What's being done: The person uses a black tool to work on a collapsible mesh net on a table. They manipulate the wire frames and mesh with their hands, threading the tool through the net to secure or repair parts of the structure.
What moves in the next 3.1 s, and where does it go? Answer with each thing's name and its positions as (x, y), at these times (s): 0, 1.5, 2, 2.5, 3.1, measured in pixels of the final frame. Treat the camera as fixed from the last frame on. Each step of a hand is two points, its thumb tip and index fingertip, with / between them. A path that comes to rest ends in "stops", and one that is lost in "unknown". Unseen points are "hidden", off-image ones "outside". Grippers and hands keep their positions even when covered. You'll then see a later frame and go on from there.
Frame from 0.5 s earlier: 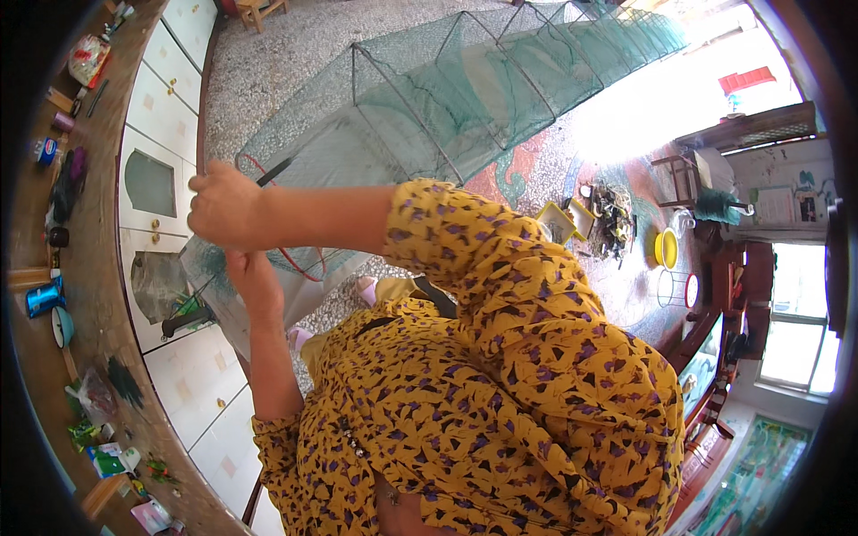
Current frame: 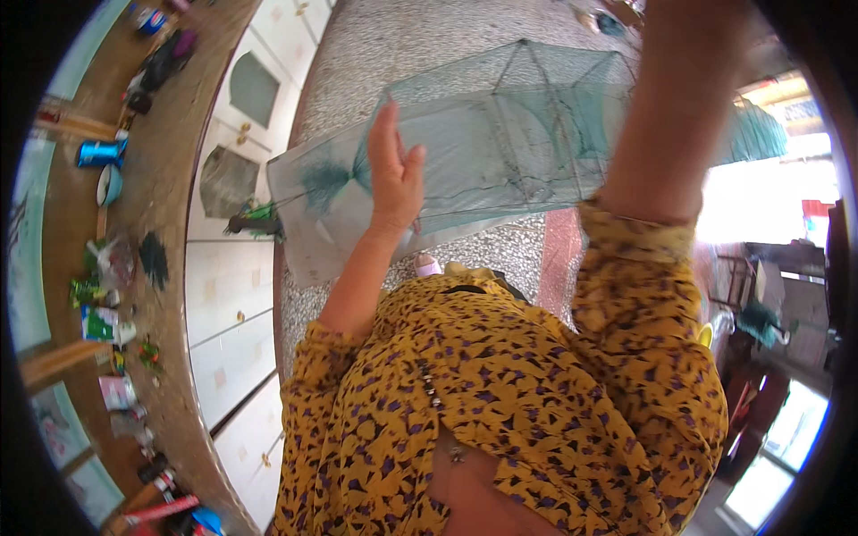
red cord: hidden (395, 201) (394, 213) (367, 115) (367, 115)
left hand: (423, 144)/(399, 108) (380, 215)/(386, 206) (396, 208)/(401, 206) (402, 196)/(367, 162) (405, 240)/(412, 233)
right hand: outside (382, 170)/(381, 165) (380, 185)/(382, 177) (279, 189)/(290, 177) (436, 151)/(434, 146)

